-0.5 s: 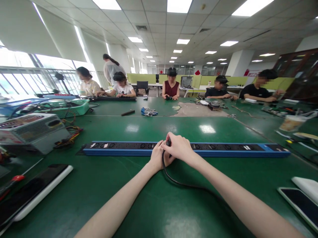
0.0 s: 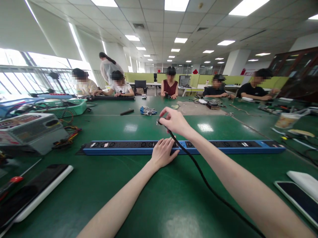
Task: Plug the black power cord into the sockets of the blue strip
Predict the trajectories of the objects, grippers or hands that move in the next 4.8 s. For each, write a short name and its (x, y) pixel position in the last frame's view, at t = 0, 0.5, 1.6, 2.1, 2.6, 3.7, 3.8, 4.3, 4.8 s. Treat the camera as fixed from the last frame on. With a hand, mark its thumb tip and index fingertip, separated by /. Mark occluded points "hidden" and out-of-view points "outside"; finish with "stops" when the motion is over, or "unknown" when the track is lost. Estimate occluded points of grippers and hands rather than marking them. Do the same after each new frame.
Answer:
black power cord with plug: (200, 171) (165, 154) (137, 174) (136, 175) (134, 176) (135, 177) (135, 177) (136, 176) (133, 177)
left hand: (178, 151)/(177, 139) (170, 143)/(168, 143) (116, 138)/(114, 140) stops
right hand: (160, 120)/(161, 117) (130, 68)/(133, 75) (114, 138)/(120, 137) (114, 137)/(118, 136) (114, 137)/(118, 136) (115, 138)/(120, 137) (115, 139)/(120, 137) (116, 135)/(122, 136) (114, 139)/(118, 138)

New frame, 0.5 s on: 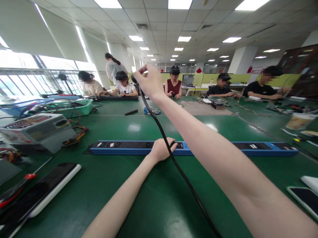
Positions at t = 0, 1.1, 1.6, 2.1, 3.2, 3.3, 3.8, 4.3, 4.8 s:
black power cord with plug: (171, 156) (143, 175) (141, 176) (140, 177) (140, 178) (140, 178) (141, 178) (139, 178) (136, 181)
left hand: (175, 145)/(174, 145) (122, 138)/(119, 140) (121, 139)/(119, 140) (120, 139)/(119, 140) (121, 139)/(119, 140) (121, 139)/(119, 140) (122, 138)/(119, 140) (121, 139)/(119, 140) (118, 141)/(118, 140)
right hand: (137, 70)/(140, 76) (120, 139)/(125, 138) (120, 138)/(124, 137) (120, 138)/(124, 137) (120, 139)/(125, 138) (121, 139)/(125, 138) (122, 136)/(127, 137) (120, 140)/(124, 139) (118, 139)/(122, 138)

